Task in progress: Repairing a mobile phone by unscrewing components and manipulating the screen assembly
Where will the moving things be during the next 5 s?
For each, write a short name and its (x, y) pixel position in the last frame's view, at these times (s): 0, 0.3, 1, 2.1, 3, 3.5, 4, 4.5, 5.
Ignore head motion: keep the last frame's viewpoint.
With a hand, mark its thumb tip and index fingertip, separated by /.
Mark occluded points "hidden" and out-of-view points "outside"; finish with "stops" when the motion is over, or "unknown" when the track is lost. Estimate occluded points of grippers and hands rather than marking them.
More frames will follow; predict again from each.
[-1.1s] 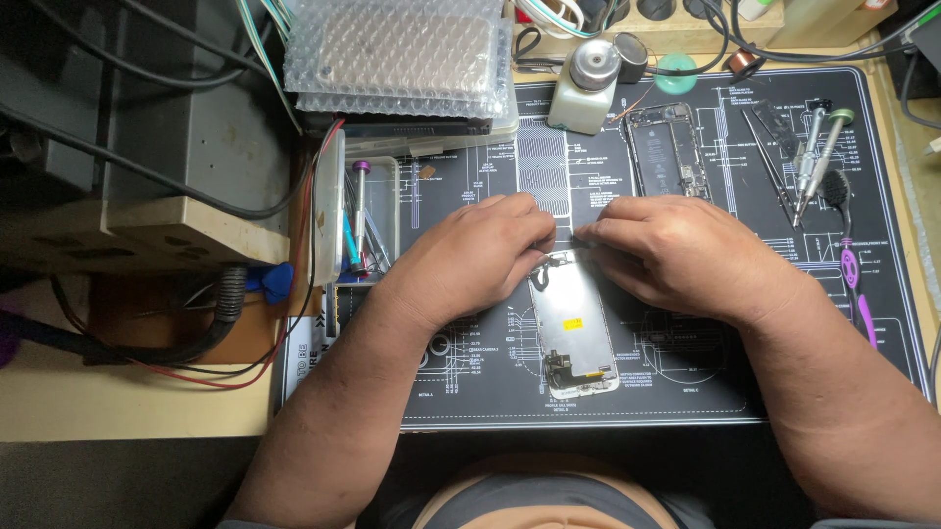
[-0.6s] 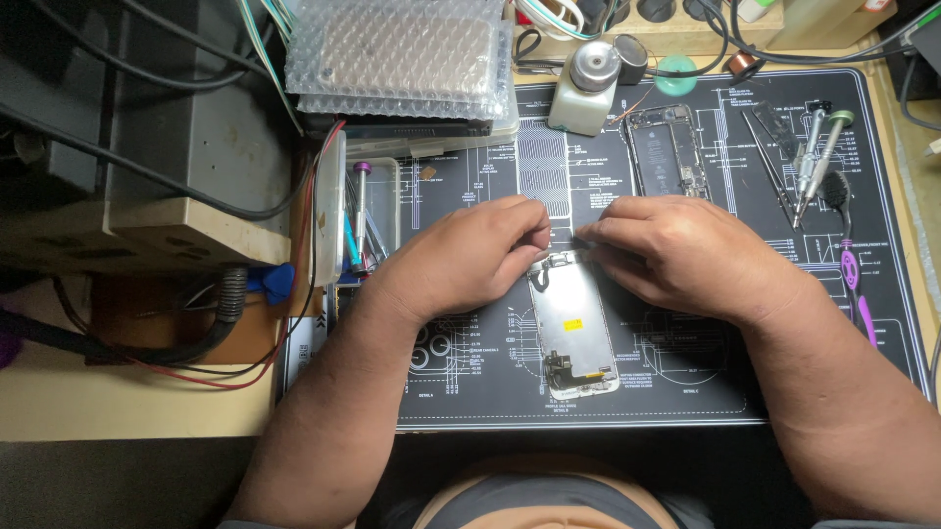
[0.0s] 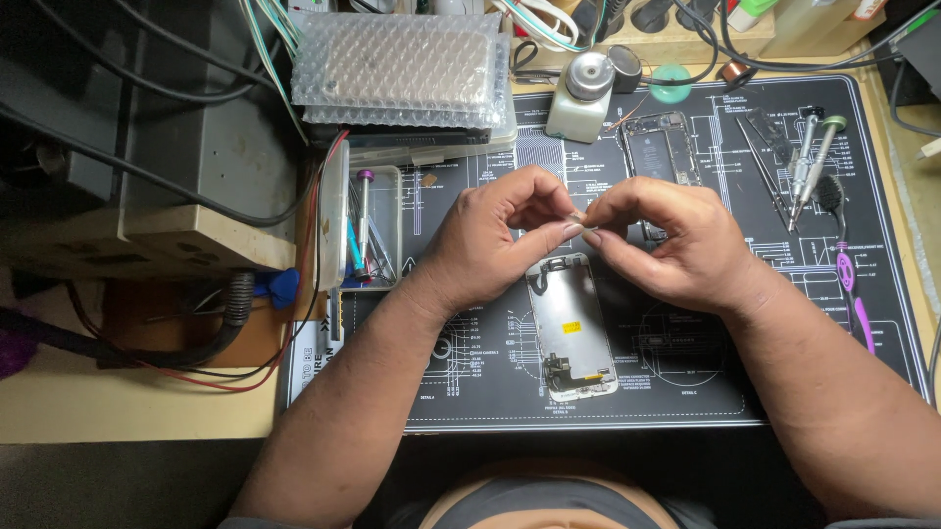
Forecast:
small silver metal bracket: (578, 223) (575, 220) (568, 235) (554, 262) (563, 261) (562, 262) stops
left hand: (571, 229)/(576, 208) (560, 218)/(576, 208) (552, 241)/(564, 238) (522, 272)/(549, 275) (539, 277)/(556, 273) (536, 277)/(553, 282) (537, 279)/(552, 281) (538, 277)/(543, 291) (531, 273)/(547, 274)
right hand: (592, 234)/(590, 223) (588, 226)/(586, 211) (581, 229)/(580, 230) (567, 267)/(582, 267) (589, 238)/(588, 244) (598, 268)/(574, 269) (598, 272)/(573, 275) (592, 272)/(565, 264) (592, 276)/(565, 264)

